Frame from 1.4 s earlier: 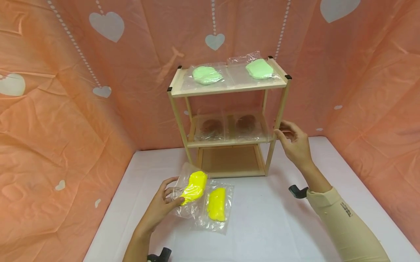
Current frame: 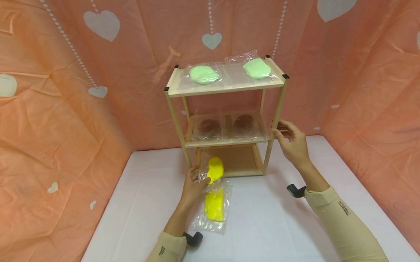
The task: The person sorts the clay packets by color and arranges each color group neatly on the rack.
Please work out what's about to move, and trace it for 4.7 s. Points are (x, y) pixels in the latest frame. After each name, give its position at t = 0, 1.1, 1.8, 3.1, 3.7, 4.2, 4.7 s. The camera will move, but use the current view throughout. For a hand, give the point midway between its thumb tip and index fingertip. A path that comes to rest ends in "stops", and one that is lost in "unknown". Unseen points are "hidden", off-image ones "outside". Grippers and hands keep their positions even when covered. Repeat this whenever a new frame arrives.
yellow clay packet: (215, 171) (213, 170) (213, 170) (212, 161) stops
left hand: (202, 172) (202, 174) (201, 181) (201, 170) (199, 168) (201, 172) (197, 181)

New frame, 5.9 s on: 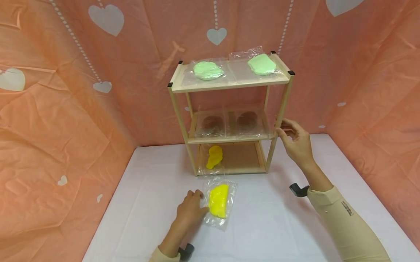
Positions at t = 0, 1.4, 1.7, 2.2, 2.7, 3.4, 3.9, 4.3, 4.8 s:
yellow clay packet: (219, 202) (224, 206) (228, 206) (230, 205) (233, 203) (234, 195) (238, 184) (242, 176) (246, 168)
left hand: (203, 204) (208, 202) (215, 202) (219, 202) (220, 199) (224, 189) (229, 180) (234, 170) (237, 163)

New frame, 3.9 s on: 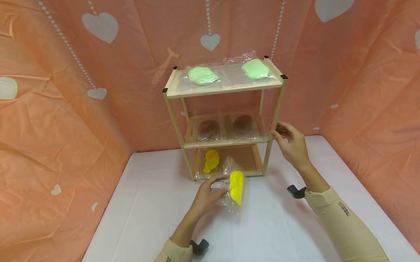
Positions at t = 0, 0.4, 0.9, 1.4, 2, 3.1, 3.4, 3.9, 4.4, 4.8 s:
yellow clay packet: (235, 187) (238, 179) (243, 171) (242, 169) (244, 167) (244, 166) (243, 166) (244, 166) (243, 160) (244, 160)
left hand: (226, 183) (231, 174) (234, 166) (232, 167) (232, 168) (227, 178) (229, 182) (234, 180) (231, 172) (231, 170)

